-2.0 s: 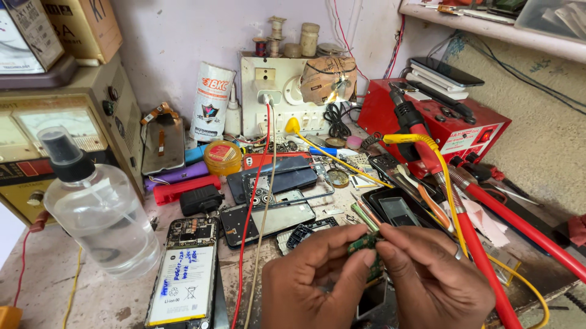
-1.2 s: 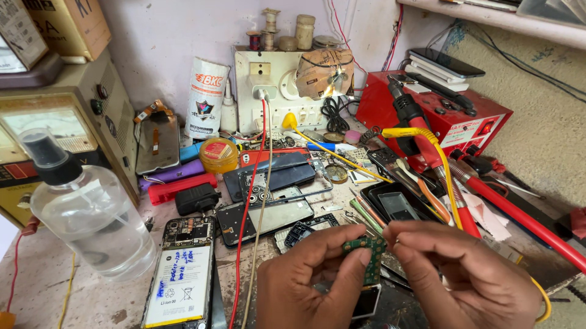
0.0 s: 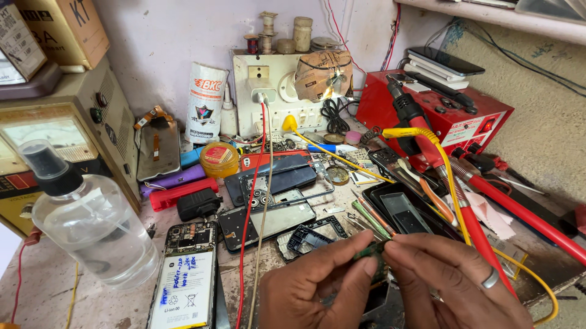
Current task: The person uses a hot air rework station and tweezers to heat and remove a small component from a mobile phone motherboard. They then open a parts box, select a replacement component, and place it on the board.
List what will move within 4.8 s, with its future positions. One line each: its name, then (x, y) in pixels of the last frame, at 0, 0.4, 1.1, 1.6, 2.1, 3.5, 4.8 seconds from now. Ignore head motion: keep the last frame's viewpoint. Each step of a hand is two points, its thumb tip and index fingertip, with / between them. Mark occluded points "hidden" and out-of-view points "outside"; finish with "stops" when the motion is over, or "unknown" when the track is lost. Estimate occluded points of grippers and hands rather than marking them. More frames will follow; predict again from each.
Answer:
green phone motherboard with small screen: (374, 258) (365, 245) (370, 232) (380, 227) (394, 241) (413, 250) (402, 261)
tiny metal connector component: hidden hidden hidden (396, 213) (408, 224) (425, 246) (409, 258)
left hand: (369, 265)/(366, 238) (365, 253)/(360, 226) (368, 228)/(371, 202) (379, 240)/(381, 210) (392, 254)/(393, 219) (406, 270)/(415, 238) (408, 271)/(408, 250)
right hand: (391, 252)/(397, 242) (386, 236)/(383, 224) (392, 216)/(398, 197) (403, 226)/(416, 210) (417, 236)/(429, 221) (428, 253)/(441, 248) (418, 267)/(431, 257)

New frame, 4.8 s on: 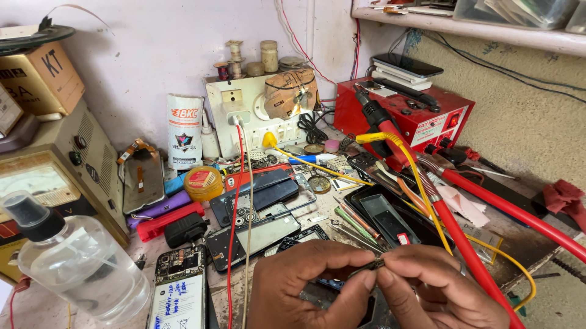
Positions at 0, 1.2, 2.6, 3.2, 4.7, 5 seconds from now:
green phone motherboard with small screen: (368, 268) (367, 268) hidden (291, 291) (304, 318) (314, 328)
tiny metal connector component: (378, 263) (373, 267) (380, 277) hidden hidden hidden
left hand: (369, 277)/(367, 257) (358, 281)/(358, 261) (310, 288)/(318, 274) (279, 319)/(284, 284) outside outside
right hand: (388, 271)/(397, 260) (380, 276)/(399, 269) (390, 285)/(389, 276) (343, 316)/(342, 306) (353, 295)/(352, 285) (352, 293)/(351, 284)

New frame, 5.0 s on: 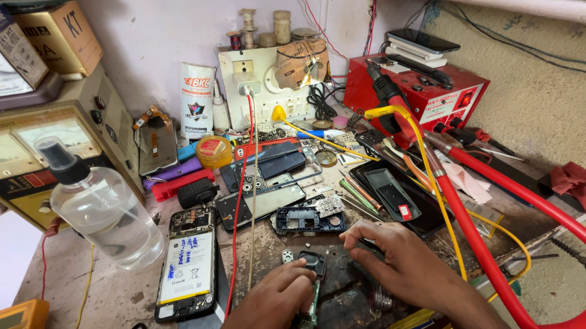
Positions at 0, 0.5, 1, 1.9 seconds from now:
green phone motherboard with small screen: (313, 285) (294, 273) (289, 275) hidden
small spool of solder wire: (382, 298) (382, 298) (357, 281) (310, 250)
left hand: (306, 303)/(304, 296) (317, 294)/(295, 278) (391, 307)/(371, 284) (318, 250)/(312, 249)
right hand: (351, 251)/(350, 244) (354, 251)/(346, 241) (366, 232)/(359, 226) (356, 270)/(349, 254)

